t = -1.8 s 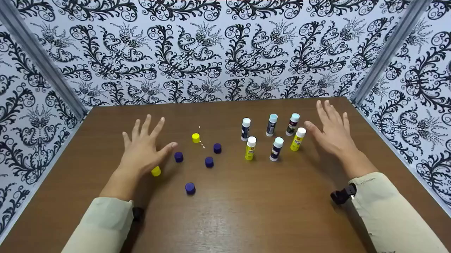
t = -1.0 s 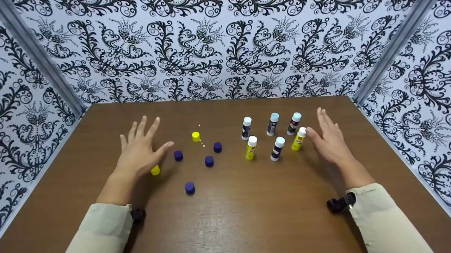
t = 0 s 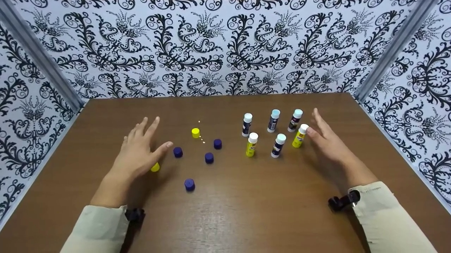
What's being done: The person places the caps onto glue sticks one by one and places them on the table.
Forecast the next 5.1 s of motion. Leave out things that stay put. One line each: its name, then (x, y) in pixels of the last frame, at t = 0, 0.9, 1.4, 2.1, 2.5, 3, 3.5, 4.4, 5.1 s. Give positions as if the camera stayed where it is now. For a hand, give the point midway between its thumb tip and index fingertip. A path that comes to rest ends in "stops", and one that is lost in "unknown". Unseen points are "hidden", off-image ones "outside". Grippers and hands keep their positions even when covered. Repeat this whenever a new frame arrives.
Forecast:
right hand: (312, 120) (305, 131) (302, 136) (300, 139) stops

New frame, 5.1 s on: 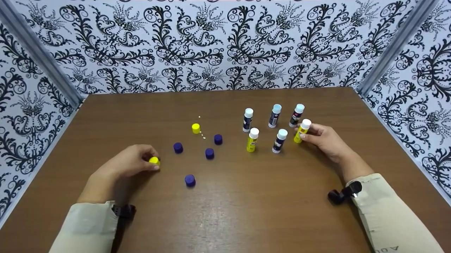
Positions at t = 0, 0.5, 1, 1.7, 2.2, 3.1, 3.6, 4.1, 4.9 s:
yellow glue stick cap: (154, 162) (155, 162) (155, 161) (157, 159) (158, 157) (161, 149) (164, 148) (166, 147) (173, 147)
left hand: (159, 167) (160, 167) (160, 166) (161, 164) (162, 161) (166, 154) (168, 152) (170, 152) (177, 152)

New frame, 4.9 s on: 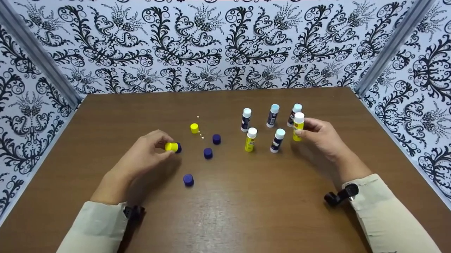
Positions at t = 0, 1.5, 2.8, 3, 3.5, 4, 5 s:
yellow glue stick: (298, 127) (299, 124) (283, 125) (279, 126) (271, 129) (269, 131) (259, 140)
yellow glue stick cap: (171, 147) (189, 140) (199, 139) (202, 138) (212, 137) (216, 137) (225, 141)
left hand: (175, 152) (194, 145) (204, 143) (207, 143) (216, 142) (220, 142) (229, 146)
right hand: (296, 128) (297, 125) (281, 128) (277, 128) (270, 131) (267, 133) (258, 144)

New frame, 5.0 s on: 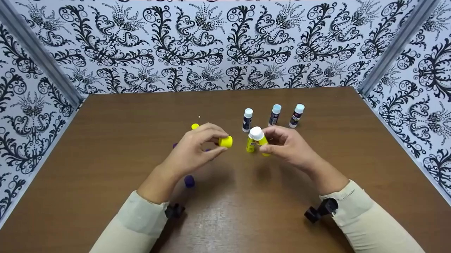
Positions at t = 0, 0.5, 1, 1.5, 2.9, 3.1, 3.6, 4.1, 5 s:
yellow glue stick: (261, 141) (258, 143) (254, 147) (251, 152) (252, 155) (252, 156) (253, 156) stops
yellow glue stick cap: (225, 142) (228, 145) (230, 146) (232, 148) (234, 151) (234, 151) (234, 152) (236, 153) (238, 155)
left hand: (230, 147) (232, 149) (233, 151) (235, 153) (237, 156) (237, 156) (238, 156) stops
right hand: (259, 145) (256, 148) (253, 152) (249, 158) stops

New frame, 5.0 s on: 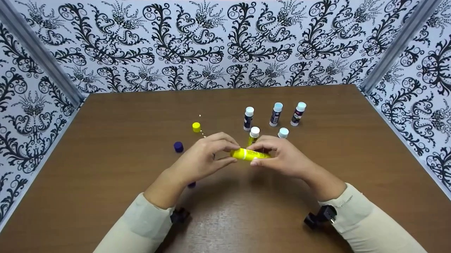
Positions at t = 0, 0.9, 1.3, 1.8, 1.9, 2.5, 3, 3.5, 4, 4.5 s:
yellow glue stick: (256, 156) (258, 158) (258, 158) (258, 158) (258, 158) (260, 157) (260, 156) (262, 154) (264, 152) (264, 150)

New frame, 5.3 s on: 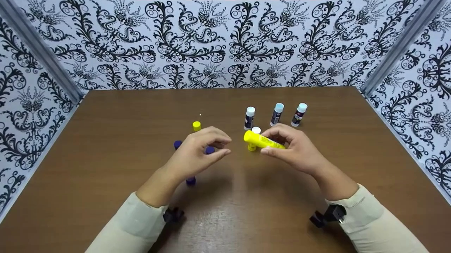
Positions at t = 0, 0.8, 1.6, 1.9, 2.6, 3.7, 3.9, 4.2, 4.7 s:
yellow glue stick: (268, 143) (281, 123) (298, 112) (305, 110) (316, 107) (317, 109) (317, 110) (316, 111) (312, 113)
yellow glue stick cap: (250, 137) (271, 114) (295, 98) (304, 94) (319, 93) (322, 97) (322, 99) (321, 100) (317, 101)
left hand: (232, 151) (226, 149) (217, 147) (212, 144) (203, 138) (195, 137) (194, 136) (193, 136) (191, 134)
right hand: (262, 147) (279, 127) (296, 113) (303, 108) (317, 105) (319, 108) (317, 109) (316, 110) (313, 111)

